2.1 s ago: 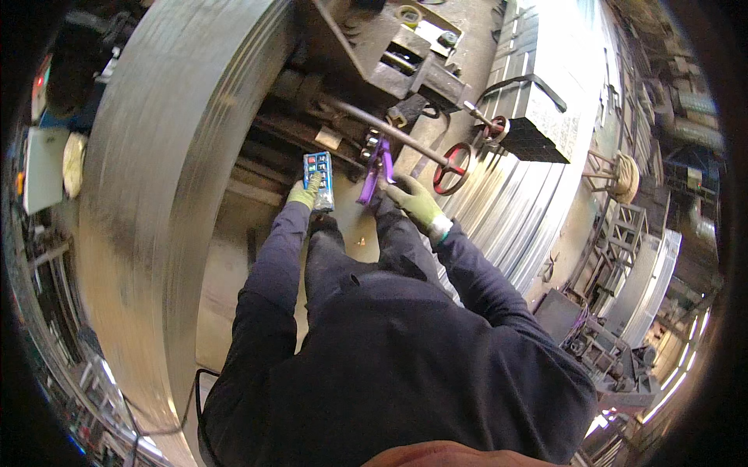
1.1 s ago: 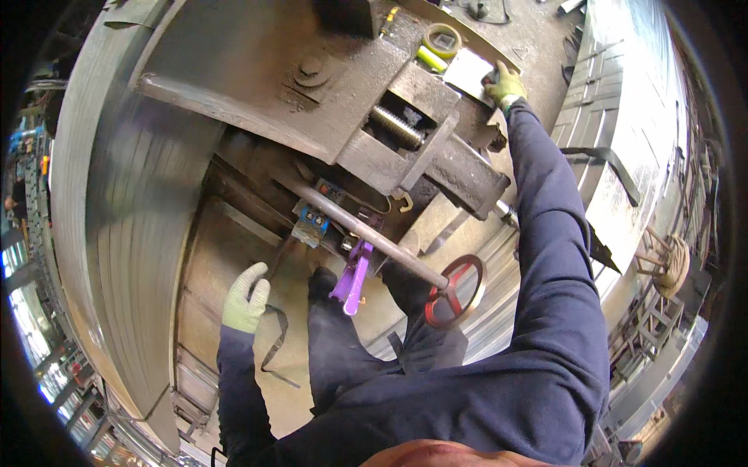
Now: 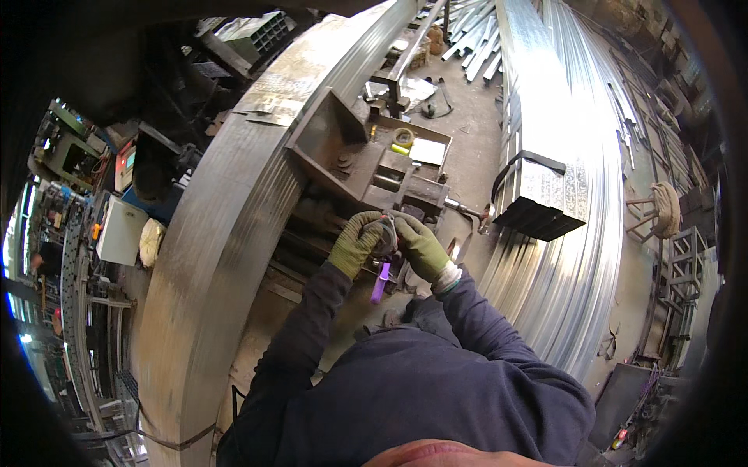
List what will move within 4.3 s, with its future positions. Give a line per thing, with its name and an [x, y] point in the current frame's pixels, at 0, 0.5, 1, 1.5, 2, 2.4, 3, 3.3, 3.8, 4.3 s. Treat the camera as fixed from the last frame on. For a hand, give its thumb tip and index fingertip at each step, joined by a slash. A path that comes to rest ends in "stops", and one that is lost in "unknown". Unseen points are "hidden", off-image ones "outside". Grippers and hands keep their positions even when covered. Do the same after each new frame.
red and grey tape measure: [385, 233] [342, 292] [341, 320] [315, 356] [305, 363] [302, 357] [331, 233] [315, 236] [284, 189] [272, 191]
left hand: [374, 226]/[377, 219] [361, 292]/[342, 260] [352, 326]/[344, 296] [325, 336]/[330, 336] [315, 346]/[320, 349] [312, 345]/[312, 352] [341, 203]/[346, 214] [321, 213]/[326, 222] [296, 163]/[299, 175] [281, 168]/[283, 177]
right hand: [398, 219]/[390, 212] [348, 281]/[340, 287] [372, 269]/[368, 267] [454, 155]/[444, 154] [375, 197]/[371, 206] [417, 97]/[415, 104] [370, 75]/[368, 78] [368, 49]/[363, 52] [326, 106]/[323, 106] [363, 146]/[360, 147]

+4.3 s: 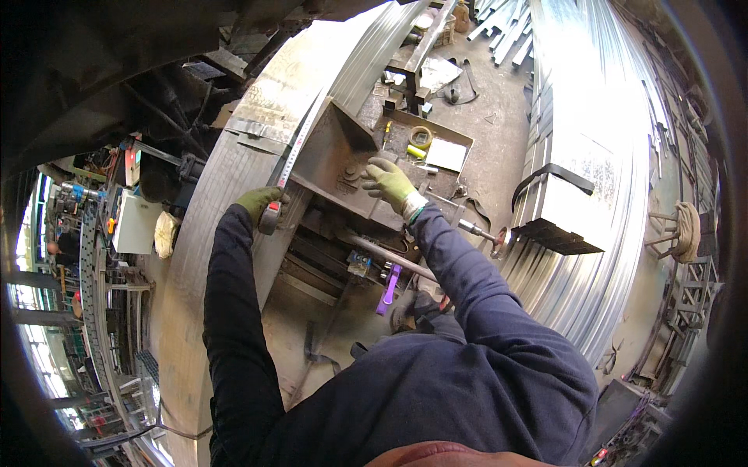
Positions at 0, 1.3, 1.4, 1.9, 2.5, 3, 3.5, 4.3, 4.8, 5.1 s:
red and grey tape measure: [271, 216] [261, 226] [259, 224] [253, 222] [319, 240] [346, 341] [347, 370] [419, 234] stops
left hand: [279, 190]/[283, 199] [267, 198]/[274, 208] [264, 198]/[271, 207] [259, 196]/[264, 207] [332, 216]/[337, 220] [375, 330]/[373, 333] [381, 367]/[379, 368] [389, 261]/[385, 263] [381, 275]/[361, 257] [369, 276]/[349, 258]
right hand: [369, 165]/[367, 161] [391, 151]/[383, 148] [395, 153]/[386, 150] [404, 156]/[395, 153] [405, 119]/[386, 123] [439, 197]/[429, 197] [402, 297]/[398, 295] [423, 320]/[427, 316] [422, 319]/[425, 313] [403, 309]/[405, 300]

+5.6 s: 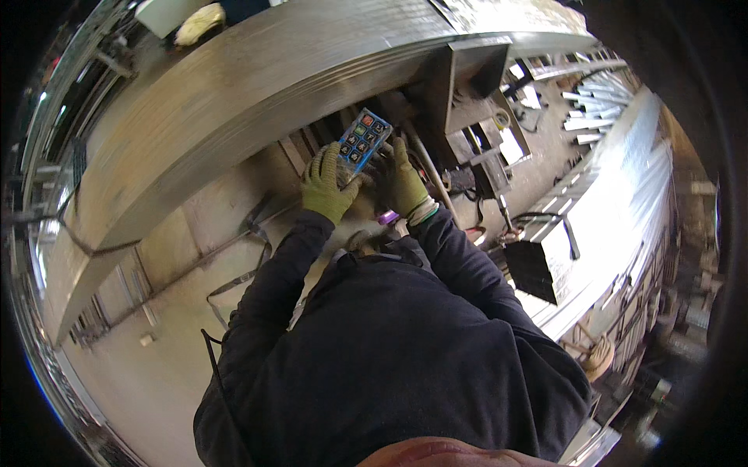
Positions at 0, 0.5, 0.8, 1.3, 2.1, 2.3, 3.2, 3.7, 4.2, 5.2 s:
blue crane remote control: [359, 145] [378, 148] [385, 148] [335, 156] [342, 172] [339, 176] [346, 180] [353, 174] [353, 168] [358, 175]
long bundle of steel tubes: [240, 99] [240, 99] [285, 65] [285, 56] [298, 48] [302, 45] [315, 38] [316, 42] [319, 42] [277, 72]
left hand: [357, 182]/[335, 142] [266, 126]/[251, 99] [201, 146]/[186, 107] [209, 138]/[196, 104] [229, 125]/[220, 87] [237, 117]/[228, 81] [265, 101]/[253, 68] [281, 94]/[268, 61] [287, 92]/[276, 58] [312, 92]/[294, 62]
right hand: [396, 140]/[369, 140] [371, 153]/[367, 137] [376, 153]/[374, 136] [325, 162]/[325, 148] [330, 178]/[335, 159] [329, 180]/[334, 161] [338, 182]/[342, 166] [347, 177]/[350, 162] [357, 167]/[352, 156] [380, 164]/[365, 161]

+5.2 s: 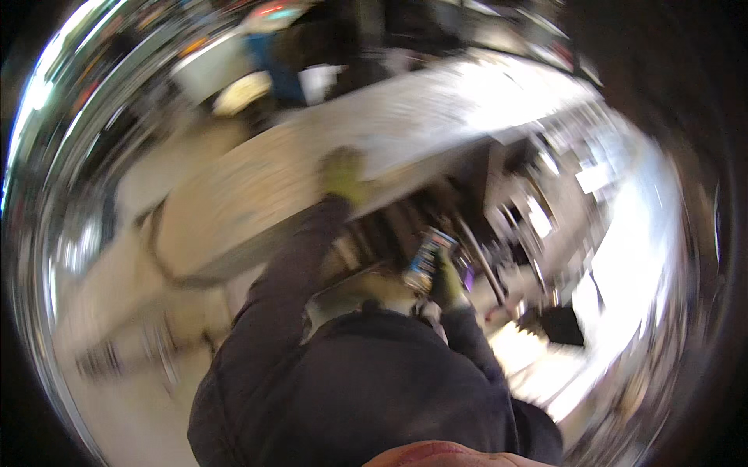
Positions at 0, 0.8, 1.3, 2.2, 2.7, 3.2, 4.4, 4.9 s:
blue crane remote control: [428, 259] [376, 259] [333, 304] [170, 240] hidden [73, 71] [296, 335] [294, 388]
long bundle of steel tubes: [333, 158] [225, 200] stops
dark lifting sling strap: [154, 245] [154, 245] [154, 245] [154, 245] [144, 192] [141, 193] [160, 196] [171, 197]
left hand: [379, 182]/[360, 152] [299, 336]/[292, 337] [319, 376]/[317, 373] [120, 399]/[111, 390] [73, 102]/[73, 99] [49, 119]/[45, 103] [149, 271]/[139, 255] [195, 222]/[188, 204]
right hand: [442, 247]/[427, 245] [380, 239]/[365, 255] [326, 288]/[324, 298] [161, 216]/[159, 225] unknown

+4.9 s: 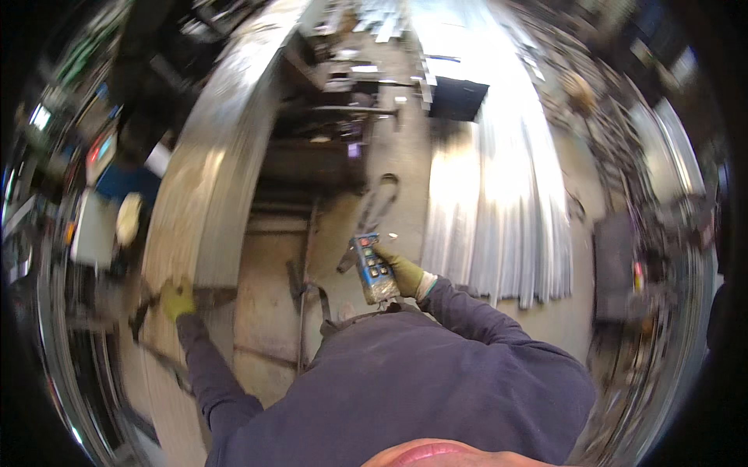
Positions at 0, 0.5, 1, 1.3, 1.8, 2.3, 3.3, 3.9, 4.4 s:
blue crane remote control: [373, 267] [431, 277] [447, 256] [473, 259] [516, 267] [544, 288] [547, 281] [481, 337] [500, 356]
dark lifting sling strap: [158, 304] [217, 267] [216, 232] [214, 225] [205, 254] [198, 253] [358, 276] [356, 283] [382, 257]
left hand: [187, 278]/[171, 279] [200, 231]/[185, 234] [200, 191]/[181, 196] [189, 207]/[182, 195] [202, 241]/[191, 218] [206, 253]/[190, 249] [380, 290]/[399, 279] [382, 296]/[393, 282] [436, 286]/[452, 285]
right hand: [378, 242]/[363, 258] [442, 251]/[427, 266] [460, 236]/[443, 248] [485, 244]/[468, 253] [535, 256]/[511, 256] [552, 286]/[537, 281] [571, 273]/[551, 263] [476, 334]/[472, 328] [495, 354]/[492, 347]

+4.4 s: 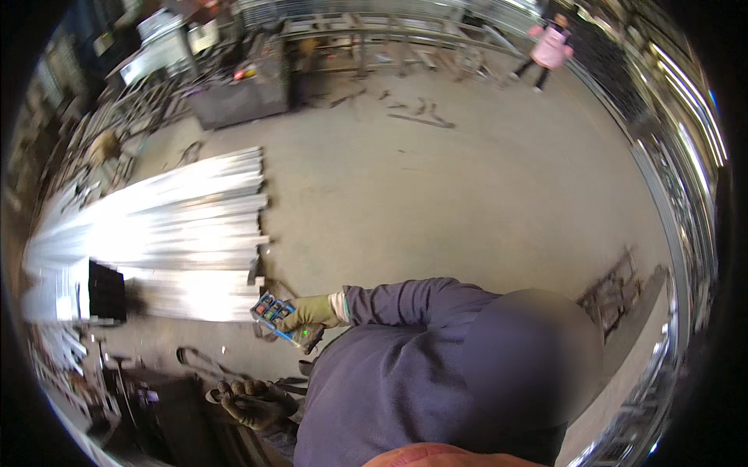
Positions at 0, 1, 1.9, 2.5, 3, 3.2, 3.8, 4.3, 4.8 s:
blue crane remote control: [284, 320] [406, 220] [427, 149] [433, 121] [430, 122] [432, 120] [434, 119] [434, 127] [438, 129]
dark lifting sling strap: [251, 395] [347, 246] [390, 137] [400, 132] [406, 126] [417, 119] [417, 113] [418, 122] [421, 124]
left hand: [223, 399]/[220, 387] [312, 225]/[311, 208] [373, 111]/[379, 111] [406, 111]/[403, 124] [415, 116]/[417, 132] [418, 119]/[422, 134] [420, 118]/[423, 128] [422, 126]/[423, 138] [424, 128]/[427, 141]
right hand: [280, 329]/[278, 328] [406, 220]/[396, 222] [425, 144]/[418, 148] [427, 118]/[424, 120] [419, 114]/[426, 122] [421, 111]/[429, 118] [424, 112]/[435, 123] [424, 118]/[434, 127] [428, 120]/[438, 131]

